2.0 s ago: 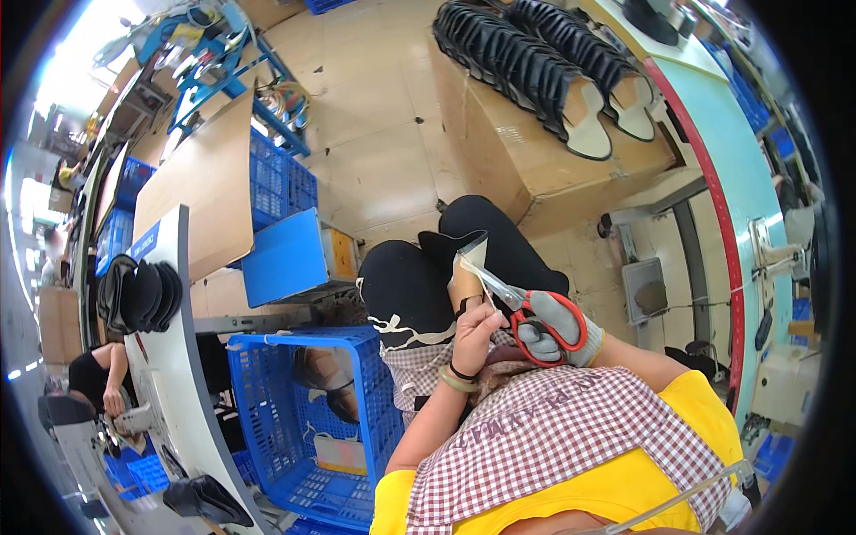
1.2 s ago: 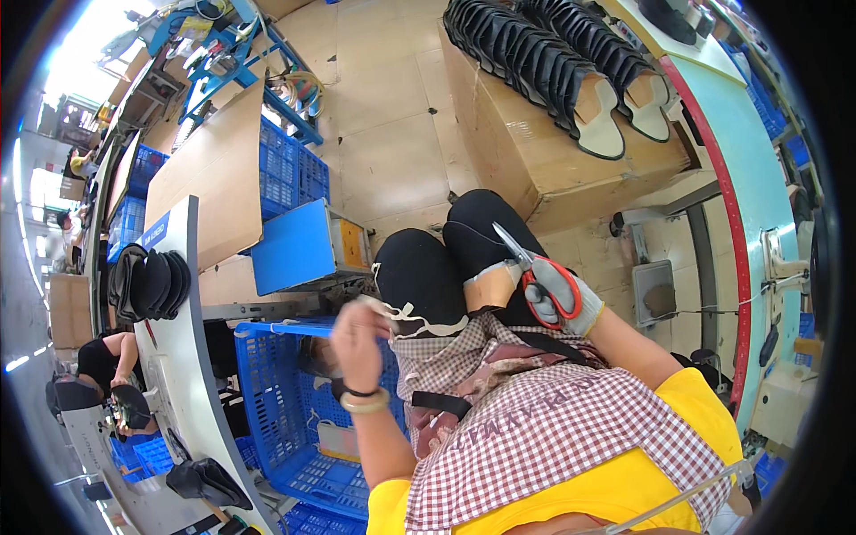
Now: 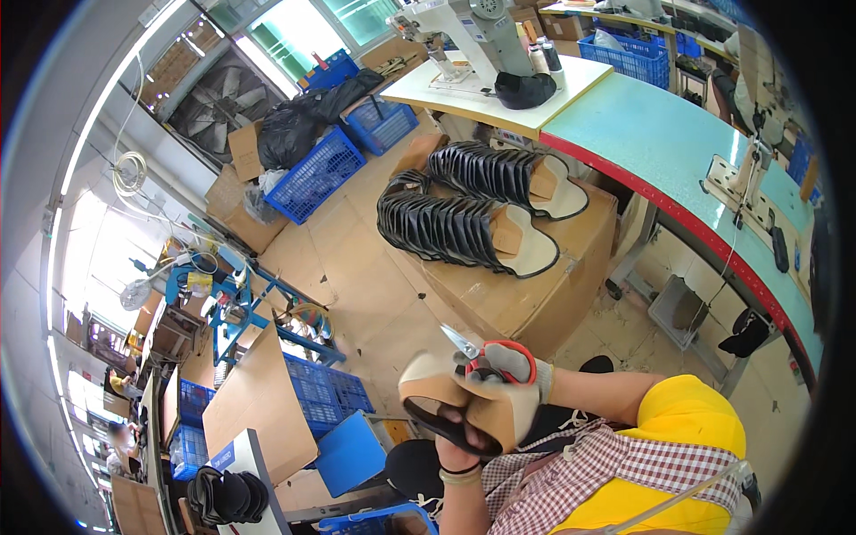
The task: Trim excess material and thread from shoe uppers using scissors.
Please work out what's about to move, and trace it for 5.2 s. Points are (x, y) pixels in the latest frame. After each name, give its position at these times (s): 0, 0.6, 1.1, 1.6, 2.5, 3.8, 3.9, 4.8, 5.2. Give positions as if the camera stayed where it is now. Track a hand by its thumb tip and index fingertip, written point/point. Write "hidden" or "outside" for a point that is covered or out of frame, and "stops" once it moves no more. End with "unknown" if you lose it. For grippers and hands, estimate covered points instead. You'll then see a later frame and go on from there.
red-handled scissors: (487, 357) (520, 312) (566, 292) (563, 240) hidden (441, 370) (456, 368) (470, 337) (512, 385)
black shoe upper with cream lining: (468, 404) (467, 388) (494, 336) (531, 248) stops
black shoe upper with cream lining: (400, 529) (400, 529) (400, 529) (409, 524) (422, 518) (421, 447) (444, 431) (470, 404) (451, 412)
left hand: (438, 427)/(452, 422) (452, 408)/(447, 393) (452, 352)/(437, 342) (433, 416)/(427, 406) (432, 530)/(427, 534) (392, 470)/(382, 463) (406, 442)/(416, 430) (494, 436)/(496, 433) (477, 430)/(481, 440)
right hand: (492, 351)/(465, 360) (514, 338)/(495, 305) (551, 306)/(548, 270) (559, 250)/(562, 225) (588, 154)/(593, 155) (433, 394)/(416, 364) (446, 387)/(431, 361) (459, 346)/(465, 324) (508, 403)/(499, 374)

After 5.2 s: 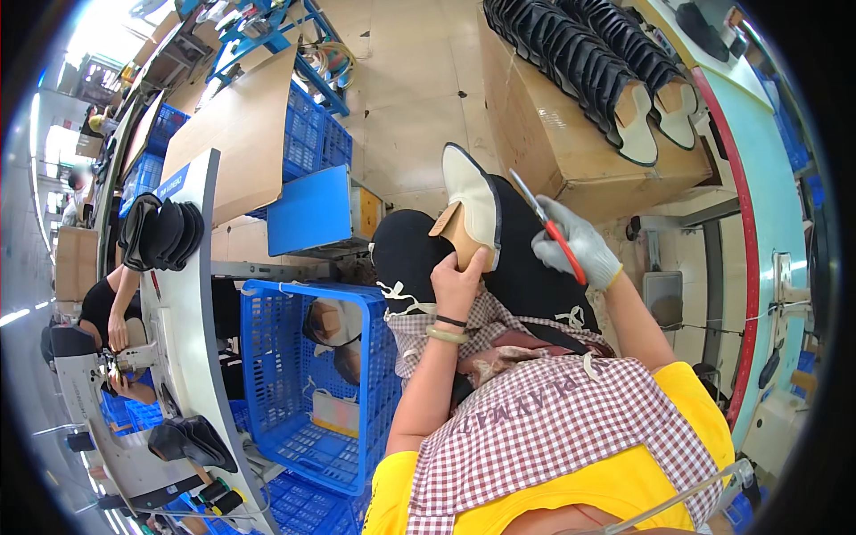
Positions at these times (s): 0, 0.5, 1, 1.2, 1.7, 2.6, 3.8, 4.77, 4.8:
red-handled scissors: (551, 230) (555, 289) (534, 282) (527, 286) (533, 295) (536, 282) (550, 285) (548, 267) (547, 266)
black shoe upper with cream lining: (468, 214) (473, 211) (468, 213) (469, 211) (483, 212) (482, 225) (495, 240) stops
left hand: (482, 251)/(475, 265) (480, 256)/(480, 251) (469, 260)/(467, 258) (474, 259)/(470, 258) (480, 257)/(483, 259) (508, 300)/(506, 303) (497, 265)/(492, 262) (522, 280)/(519, 278) (523, 281)/(520, 279)
right hand: (540, 245)/(540, 210) (565, 285)/(532, 276) (538, 278)/(507, 274) (534, 281)/(502, 278) (541, 275)/(512, 280) (541, 264)/(521, 264) (553, 279)/(537, 270) (544, 263)/(537, 267) (542, 261)/(536, 268)

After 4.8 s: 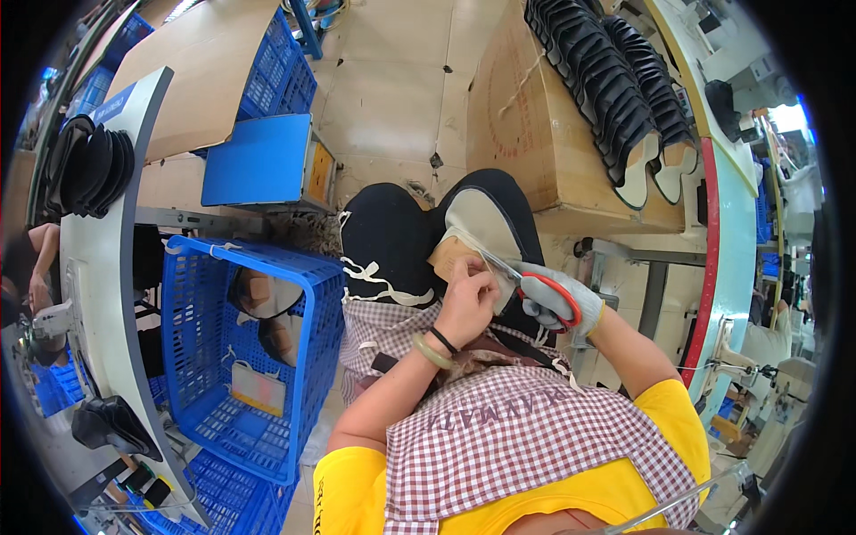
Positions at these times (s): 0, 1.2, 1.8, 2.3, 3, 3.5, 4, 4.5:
red-handled scissors: (527, 286) (540, 292) (526, 265) (522, 281) (511, 275) (520, 260) (523, 244) (516, 225)
black shoe upper with cream lining: (479, 245) (499, 225) (491, 223) (492, 222) (491, 219) (485, 216) stops
left hand: (494, 293)/(492, 291) (481, 247)/(482, 222) (477, 219)/(479, 206) (473, 215)/(469, 212) (475, 223)/(471, 223) (471, 232)/(467, 230) (470, 236)/(466, 236) (460, 257)/(459, 254)
right hand: (525, 282)/(513, 284) (545, 283)/(525, 283) (517, 267)/(512, 284) (519, 282)/(511, 293) (517, 266)/(506, 276) (519, 248)/(510, 263) (524, 227)/(516, 247) (505, 195)/(503, 224)

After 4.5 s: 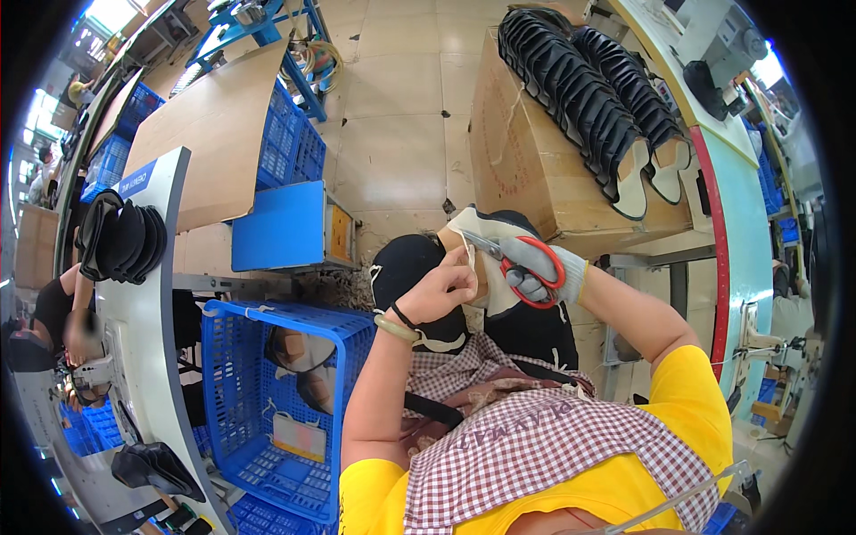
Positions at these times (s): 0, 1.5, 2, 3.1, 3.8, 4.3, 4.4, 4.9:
red-handled scissors: (516, 262) (506, 268) (486, 285) (538, 328) (542, 347) (546, 347) (546, 339) (553, 325)
black shoe upper with cream lining: (487, 254) (480, 253) (451, 252) (499, 280) (504, 284) (497, 284) (501, 286) (508, 294)
left hand: (471, 299)/(470, 296) (455, 243)/(457, 250) (441, 274)/(436, 290) (522, 381)/(519, 385) (510, 292)/(502, 289) (510, 306)/(505, 308) (515, 315)/(510, 314) (389, 277)/(376, 254)
right hand: (502, 237)/(505, 263) (493, 243)/(488, 267) (481, 268)/(472, 286) (555, 306)/(519, 321) (559, 328)/(522, 343) (554, 332)/(521, 341) (557, 324)/(526, 334) (561, 315)/(535, 322)

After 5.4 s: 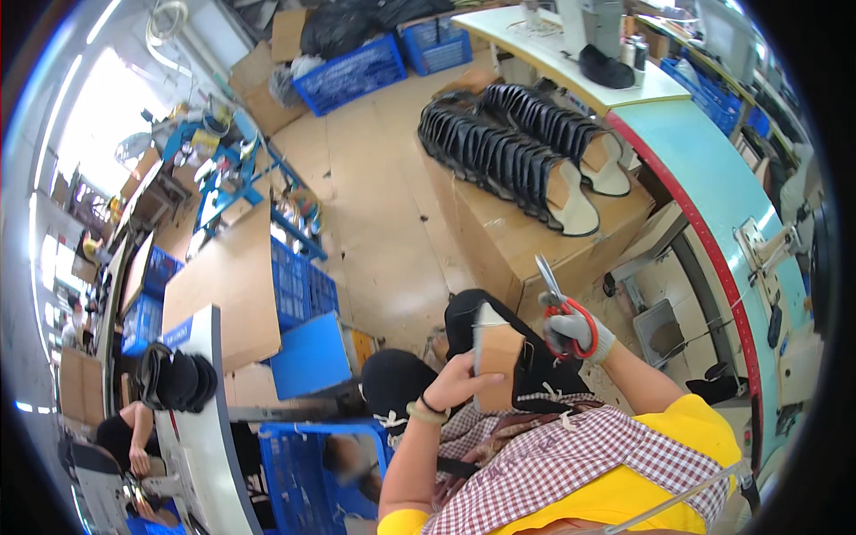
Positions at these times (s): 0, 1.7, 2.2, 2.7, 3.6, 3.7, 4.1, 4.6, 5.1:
red-handled scissors: (562, 312) (602, 203) (639, 149) (583, 214) (424, 359) (403, 368) (466, 316) (443, 331) (453, 276)
black shoe upper with cream lining: (496, 358) (579, 204) (561, 209) stops
black shoe upper with cream lining: (348, 456) (348, 456) (348, 456) (336, 459) (290, 495) (280, 492) (389, 394) (404, 384) (457, 343)
left hand: (501, 379)/(504, 365) (387, 361)/(389, 374) (391, 487)/(385, 492) (357, 469)/(352, 469) (327, 500)/(322, 498) (319, 495)/(316, 490) (354, 390)/(346, 383) (381, 371)/(392, 357) (472, 378)/(465, 370)
right hand: (552, 322)/(540, 308) (598, 196)/(601, 193) (630, 160)/(630, 159) (569, 256)/(564, 228) (411, 365)/(387, 343) (398, 379)/(370, 353) (444, 326)/(435, 292) (423, 339)/(423, 307) (445, 274)/(452, 265)

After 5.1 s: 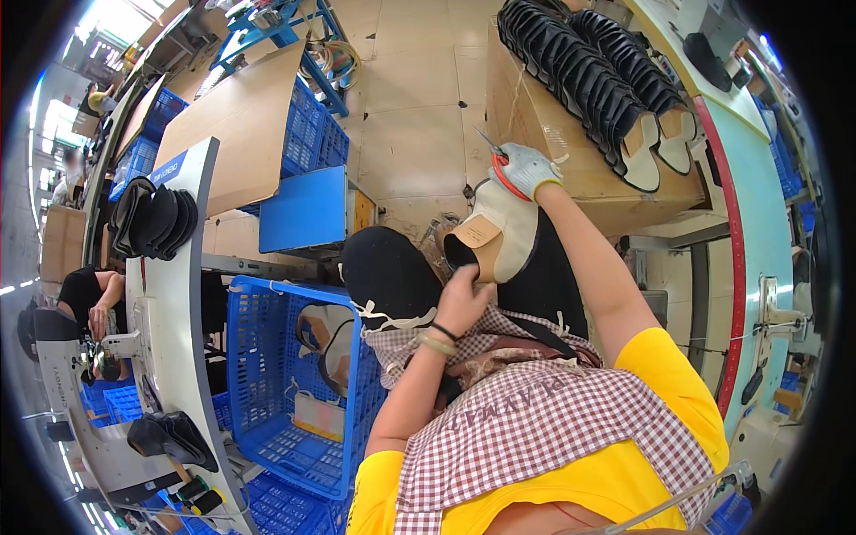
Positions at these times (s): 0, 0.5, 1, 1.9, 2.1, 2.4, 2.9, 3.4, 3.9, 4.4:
red-handled scissors: (502, 166) (553, 210) (548, 288) (519, 285) (519, 293) (526, 302) (527, 295) (537, 303) (540, 309) (540, 299)
black shoe upper with cream lining: (492, 234) (459, 221) (463, 213) (467, 210) (467, 213) (482, 216) (492, 219) (496, 239) (486, 248) (490, 247)
left hand: (486, 278)/(481, 267) (471, 254)/(466, 259) (470, 260)/(470, 257) (472, 262)/(469, 261) (462, 261)/(460, 260) (483, 268)/(485, 267) (500, 285)/(500, 286) (497, 335)/(495, 333) (473, 306)/(471, 306) (496, 273)/(489, 275)
right hand: (494, 160)/(503, 155) (544, 210)/(545, 195) (555, 290)/(526, 273) (531, 272)/(501, 276) (527, 278)/(498, 276) (538, 280)/(513, 288) (542, 275)/(516, 276) (546, 286)/(526, 283) (547, 295)/(526, 287) (548, 288)/(524, 281)

